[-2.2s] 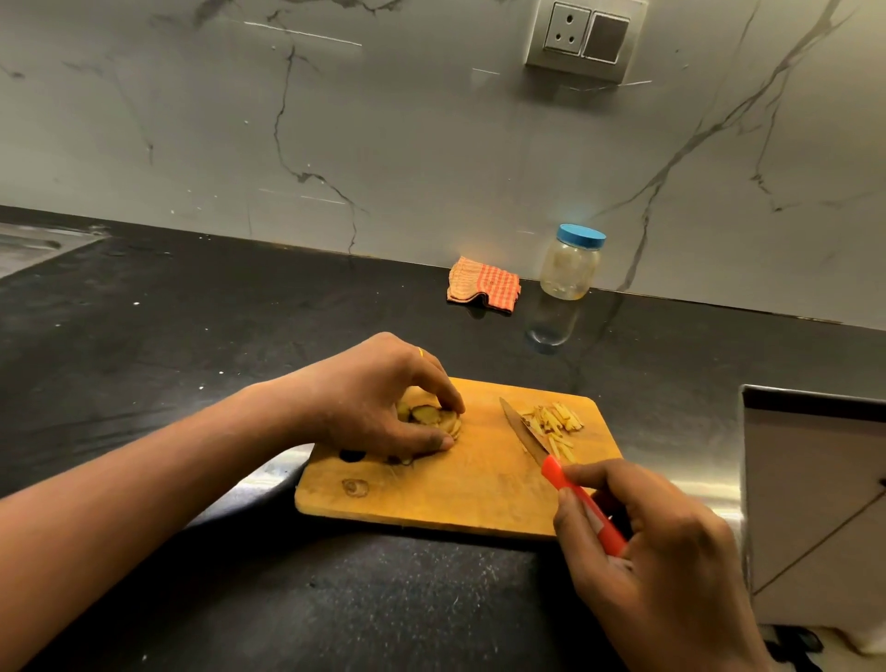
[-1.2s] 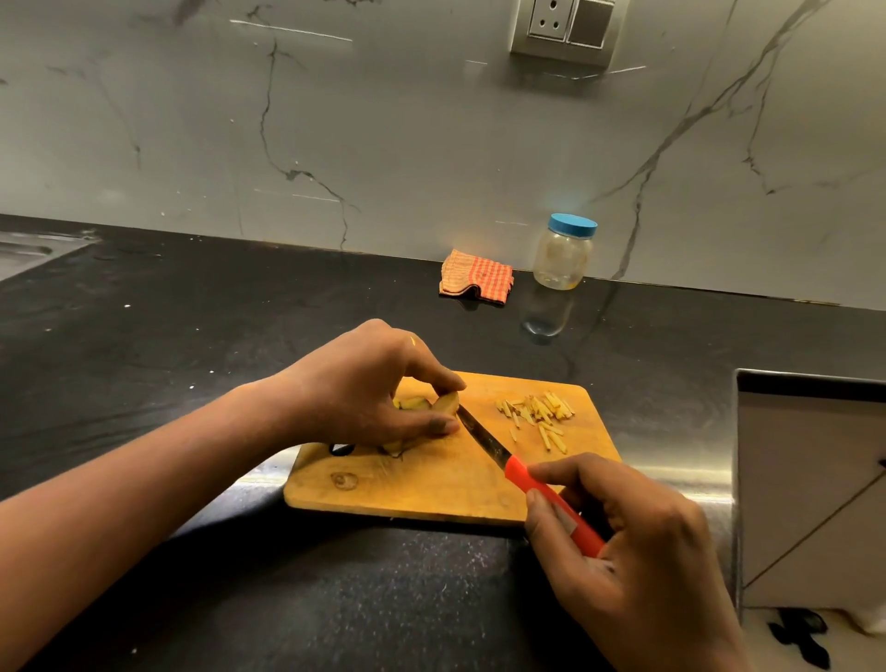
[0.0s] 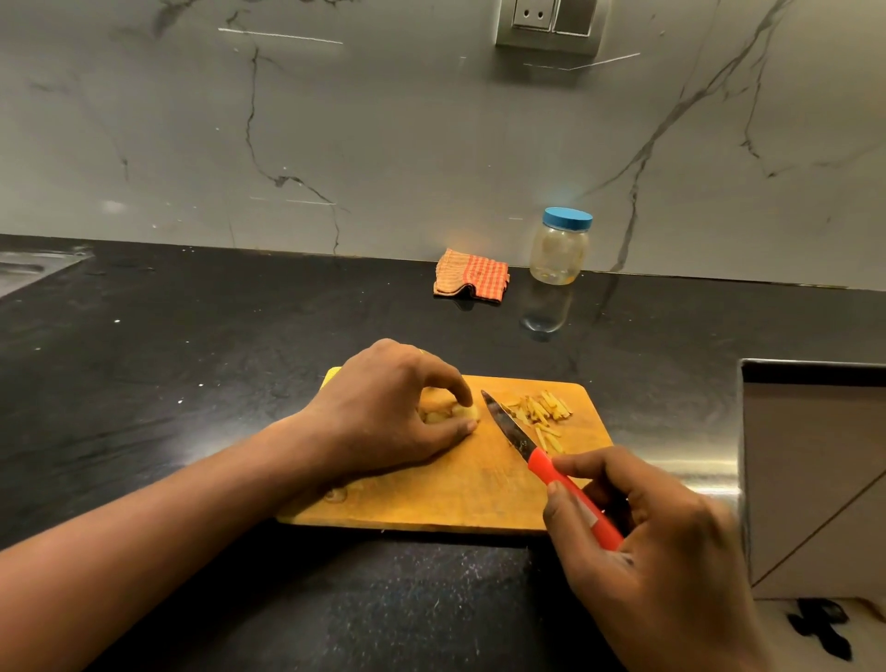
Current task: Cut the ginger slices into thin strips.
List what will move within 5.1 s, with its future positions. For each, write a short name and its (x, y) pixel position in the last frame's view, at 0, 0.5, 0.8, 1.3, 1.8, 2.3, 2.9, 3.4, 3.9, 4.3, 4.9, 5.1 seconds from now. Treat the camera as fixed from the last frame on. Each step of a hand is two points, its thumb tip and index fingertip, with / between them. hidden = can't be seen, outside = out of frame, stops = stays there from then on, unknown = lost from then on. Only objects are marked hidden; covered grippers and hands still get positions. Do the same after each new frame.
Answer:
red-handled knife: (545, 466) (524, 468) (517, 466) (509, 464) (523, 462) (510, 461) (526, 467) (510, 462) (489, 446) (518, 472) (512, 461) (525, 447)
right hand: (542, 497)/(542, 472) (520, 512)/(517, 475) (514, 506)/(509, 476) (505, 509)/(503, 495) (524, 502)/(520, 472) (505, 503)/(504, 473) (530, 500)/(523, 477) (507, 499)/(504, 468) (478, 479)/(479, 468) (521, 514)/(512, 486) (514, 502)/(509, 475) (530, 481)/(520, 460)

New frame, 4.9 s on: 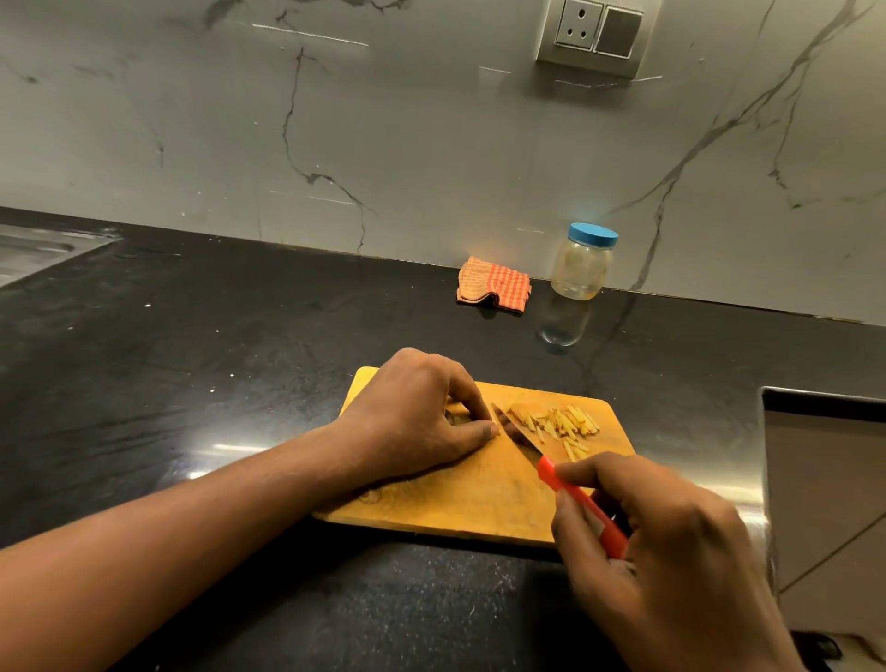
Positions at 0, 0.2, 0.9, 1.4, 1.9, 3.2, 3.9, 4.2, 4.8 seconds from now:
red-handled knife: (551, 474) (564, 461) (569, 463) (583, 471) (549, 475) (529, 468) (540, 474) (533, 468) (559, 488)
left hand: (501, 425)/(494, 417) (502, 424)/(495, 418) (502, 424)/(495, 418) (502, 424)/(495, 418) (500, 424)/(497, 418) (500, 424)/(498, 418) (494, 423)/(496, 419) (484, 428)/(493, 425) (485, 434)/(491, 426)
right hand: (553, 515)/(547, 487) (569, 495)/(558, 473) (572, 499)/(562, 475) (586, 498)/(577, 484) (548, 514)/(540, 485) (519, 517)/(521, 499) (533, 524)/(534, 486) (530, 508)/(527, 486) (565, 524)/(556, 498)

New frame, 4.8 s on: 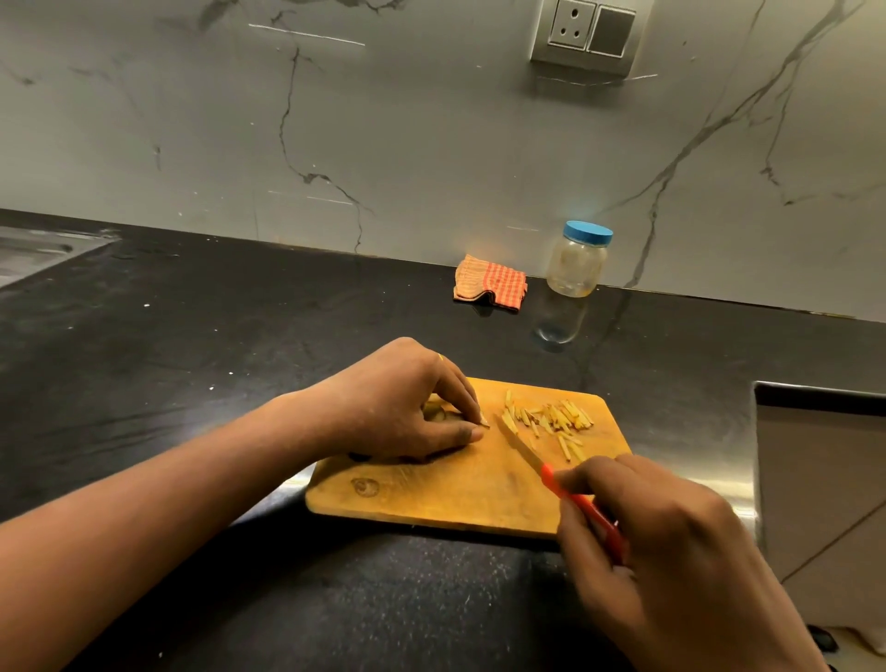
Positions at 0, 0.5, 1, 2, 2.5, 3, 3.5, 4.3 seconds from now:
red-handled knife: (552, 479) (531, 464) (528, 466) (561, 471) (574, 477) (575, 450) (562, 462) (561, 477)
ginger slice: hidden hidden hidden hidden (450, 423) (471, 426) (479, 424) (488, 436)
left hand: (480, 429)/(487, 422) (474, 428)/(481, 414) (475, 433)/(485, 418) (476, 434)/(481, 418) (459, 439)/(461, 410) (486, 440)/(482, 418) (493, 436)/(489, 411) (489, 439)/(497, 425)
right hand: (558, 514)/(549, 490) (528, 506)/(524, 476) (527, 507)/(520, 481) (560, 510)/(558, 481) (580, 511)/(576, 490) (574, 482)/(573, 453) (562, 496)/(560, 470) (560, 500)/(564, 484)

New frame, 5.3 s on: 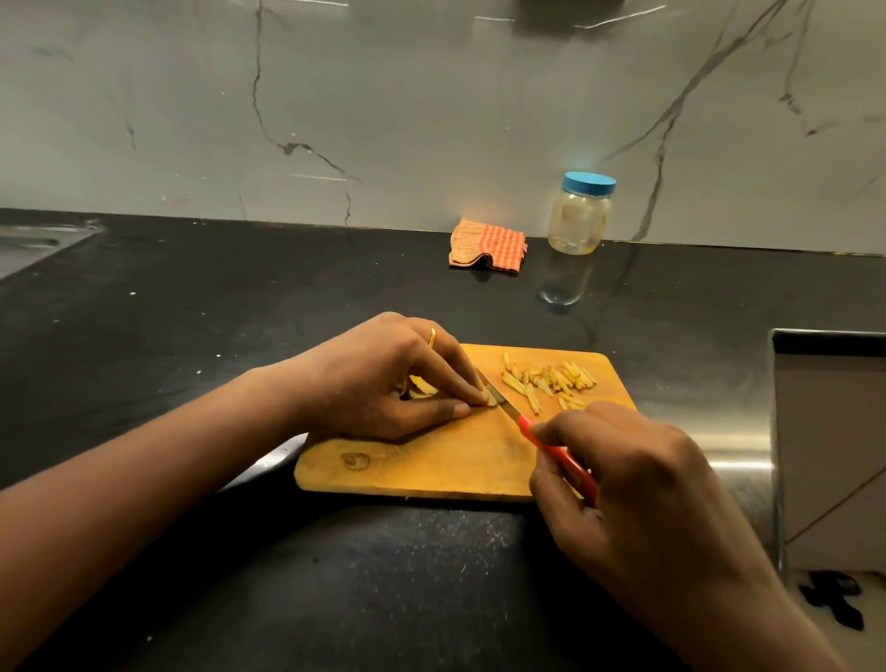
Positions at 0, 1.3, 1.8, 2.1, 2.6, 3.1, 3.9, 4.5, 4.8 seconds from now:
red-handled knife: (530, 431) (538, 439) (541, 451) (544, 445) (539, 453) (542, 451) (538, 455) (534, 450) (521, 436)
left hand: (466, 402)/(495, 396) (468, 400)/(496, 396) (469, 411)/(489, 398) (469, 416)/(496, 396) (476, 415)/(497, 401) stops
right hand: (532, 461)/(523, 445) (545, 477)/(534, 448) (551, 488)/(538, 470) (547, 486)/(538, 457) (538, 504)/(536, 472) (541, 498)/(540, 467) (544, 503)/(536, 479) (532, 496)/(527, 464) (517, 476)/(512, 452)

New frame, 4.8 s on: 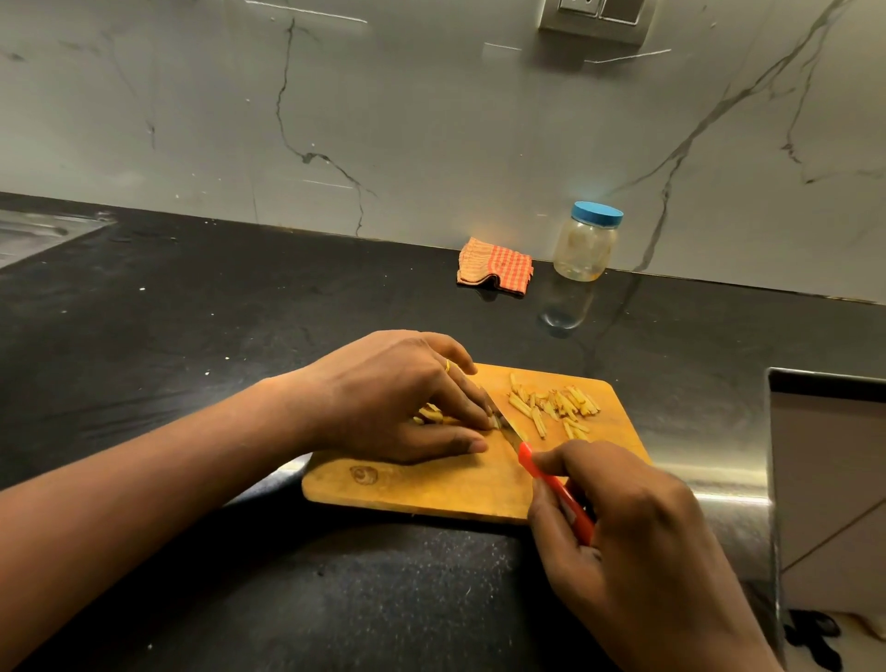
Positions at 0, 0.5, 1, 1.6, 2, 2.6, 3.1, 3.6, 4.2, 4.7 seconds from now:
red-handled knife: (530, 460) (557, 476) (539, 474) (527, 465) (559, 468) (575, 465) (572, 467) (560, 470) (540, 473) (546, 480)
ginger slice: hidden hidden hidden hidden hidden (455, 398) (489, 415) stops
left hand: (489, 436)/(505, 425) (498, 432)/(501, 427) (495, 437)/(502, 427) (496, 438)/(502, 425) (486, 426)/(487, 421) (462, 410)/(457, 386) (505, 426)/(491, 405) (496, 430)/(505, 421) (490, 430)/(505, 422) (490, 431)/(495, 426)
right hand: (526, 500)/(521, 475) (555, 523)/(551, 493) (536, 519)/(533, 488) (518, 530)/(521, 499) (558, 511)/(554, 481) (573, 504)/(574, 478) (566, 504)/(568, 475) (561, 518)/(559, 484) (537, 521)/(529, 490) (550, 532)/(540, 504)

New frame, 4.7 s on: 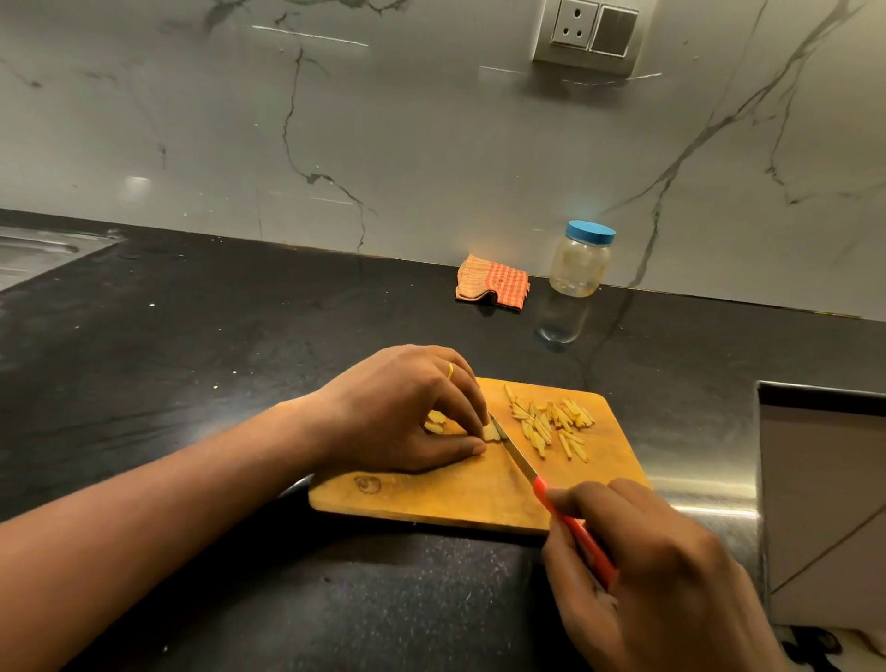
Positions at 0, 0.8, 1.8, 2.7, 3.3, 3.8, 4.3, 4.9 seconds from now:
red-handled knife: (543, 489) (539, 482) (523, 467) (550, 472) (526, 464) (528, 473) (522, 463) (514, 456)
left hand: (489, 443)/(494, 438) (483, 439)/(489, 433) (480, 438)/(490, 431) (476, 432)/(485, 424) (472, 434)/(484, 424) (469, 431)/(482, 423) (474, 435)/(483, 424) (472, 438)/(482, 424)
right hand: (546, 539)/(537, 512) (539, 530)/(534, 497) (511, 521)/(516, 489) (556, 511)/(542, 483) (525, 502)/(519, 474) (530, 517)/(523, 491) (518, 503)/(514, 472) (512, 502)/(509, 477)

